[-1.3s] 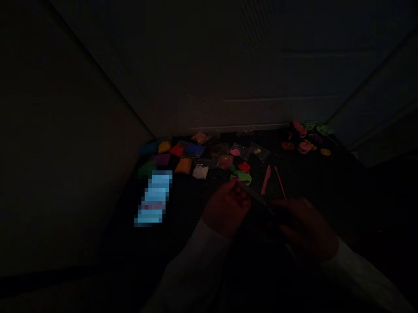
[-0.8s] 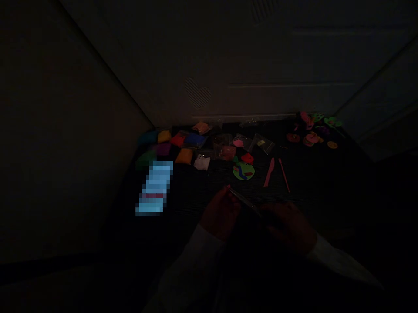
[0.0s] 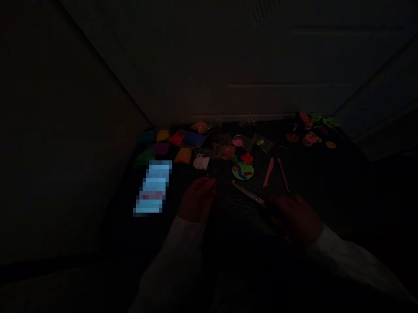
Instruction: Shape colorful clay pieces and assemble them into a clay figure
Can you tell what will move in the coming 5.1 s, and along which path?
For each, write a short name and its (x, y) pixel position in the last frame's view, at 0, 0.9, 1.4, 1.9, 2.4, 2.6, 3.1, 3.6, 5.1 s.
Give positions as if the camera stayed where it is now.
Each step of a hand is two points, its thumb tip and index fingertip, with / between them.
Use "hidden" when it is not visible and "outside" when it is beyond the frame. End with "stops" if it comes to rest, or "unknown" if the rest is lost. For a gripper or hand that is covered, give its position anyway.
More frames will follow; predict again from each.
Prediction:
left hand: (211, 182)/(207, 180) (215, 172)/(217, 165) (209, 175)/(209, 170) (209, 177)/(208, 174) (234, 191)/(237, 198) (237, 201)/(239, 203) (220, 195)/(218, 191) (215, 184)/(214, 182) (226, 195)/(220, 179)
right hand: (273, 215)/(266, 201) (274, 213)/(264, 202) (274, 212)/(264, 201) (278, 205)/(268, 196) (257, 201)/(252, 192) (249, 209)/(245, 201) (274, 204)/(268, 195) (279, 203)/(271, 194) (259, 205)/(252, 196)

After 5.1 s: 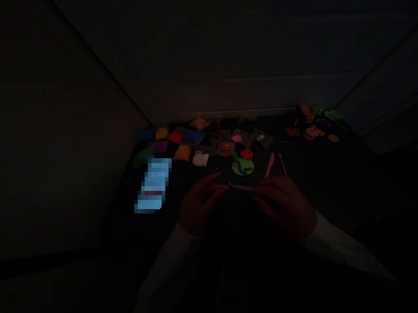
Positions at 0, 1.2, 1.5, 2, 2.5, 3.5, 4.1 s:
left hand: (225, 191)/(219, 175) (240, 214)/(231, 208) (240, 211)/(237, 204) (239, 207)/(241, 207) (237, 205)/(238, 204) (213, 175)/(214, 172) (211, 175)/(210, 169)
right hand: (259, 200)/(252, 191) (249, 215)/(239, 207) (249, 214)/(242, 208) (246, 210)/(243, 205) (245, 209)/(241, 203) (257, 201)/(247, 193) (258, 200)/(247, 192)

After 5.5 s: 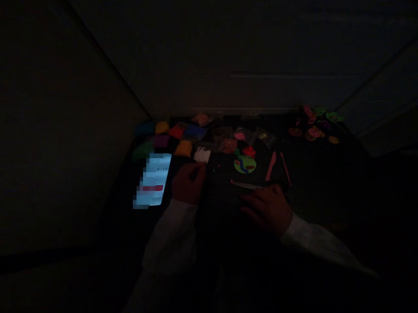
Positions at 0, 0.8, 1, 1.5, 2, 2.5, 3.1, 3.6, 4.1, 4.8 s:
right hand: (245, 210)/(241, 198) (240, 216)/(232, 201) (241, 214)/(235, 196) (244, 208)/(237, 198) (242, 211)/(234, 200) (247, 207)/(238, 197) (244, 209)/(236, 199) (244, 209)/(235, 198) (244, 210)/(236, 200) (243, 200)/(238, 196)

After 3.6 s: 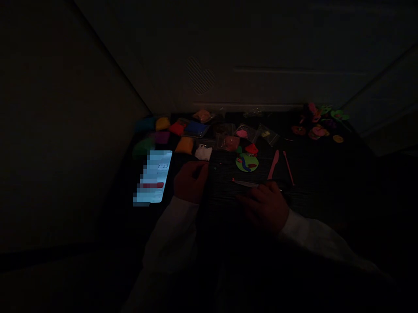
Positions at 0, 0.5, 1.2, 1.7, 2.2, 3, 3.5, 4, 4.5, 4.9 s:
small green clay piece: hidden hidden hidden hidden (241, 189) (254, 197) (251, 197) stops
left hand: (207, 167)/(208, 164) (207, 167)/(207, 164) (208, 167)/(208, 165) (208, 167)/(208, 165) (213, 172)/(214, 169) (251, 205)/(250, 199) (247, 204)/(251, 202) (246, 201)/(249, 201) (248, 204)/(247, 201) (245, 203)/(246, 199)
right hand: (245, 208)/(236, 197) (245, 208)/(238, 198) (245, 198)/(240, 194) (241, 197)/(237, 195) (245, 192)/(241, 190) (257, 201)/(253, 197) (257, 204)/(252, 197) (256, 204)/(251, 198) (256, 201)/(252, 197) (256, 200)/(254, 197)

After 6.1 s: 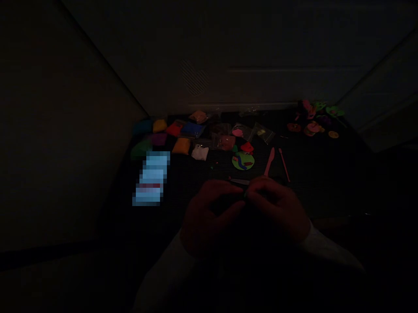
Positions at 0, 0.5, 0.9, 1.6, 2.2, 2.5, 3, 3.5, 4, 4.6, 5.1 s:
left hand: (241, 204)/(240, 192) (241, 203)/(243, 195) (241, 204)/(245, 197) (242, 208)/(246, 201) (238, 205)/(239, 199) (235, 201)/(238, 197) (234, 201)/(237, 196) (235, 203)/(239, 196) (236, 202)/(238, 195) (238, 207)/(240, 195) (238, 206)/(242, 199)
right hand: (249, 195)/(248, 197) (246, 197)/(245, 198) (247, 199)/(246, 201) (247, 201)/(248, 207) (248, 203)/(247, 201) (247, 204)/(245, 202) (247, 205)/(245, 199) (246, 203)/(243, 198) stops

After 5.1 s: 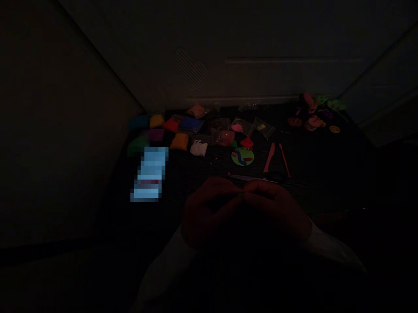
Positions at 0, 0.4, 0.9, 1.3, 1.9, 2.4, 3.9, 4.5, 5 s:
small green clay piece: (241, 195) (239, 193) (217, 188) (213, 187) (212, 188) (212, 188) (219, 184) (234, 192) (235, 193)
tiny pink clay bit: (229, 173) (229, 173) hidden hidden hidden hidden hidden (235, 189) (236, 191)
left hand: (237, 202)/(241, 195) (235, 198)/(237, 193) (216, 191)/(216, 186) (213, 192)/(213, 188) (211, 194)/(211, 189) (211, 193)/(211, 189) (216, 191)/(216, 186) (233, 195)/(234, 191) (235, 196)/(236, 192)
right hand: (244, 197)/(243, 197) (245, 193)/(242, 194) (232, 174)/(230, 171) (229, 175)/(229, 172) (229, 174)/(229, 172) (230, 174)/(229, 172) (233, 178)/(231, 176) (242, 196)/(236, 190) (243, 196)/(235, 189)

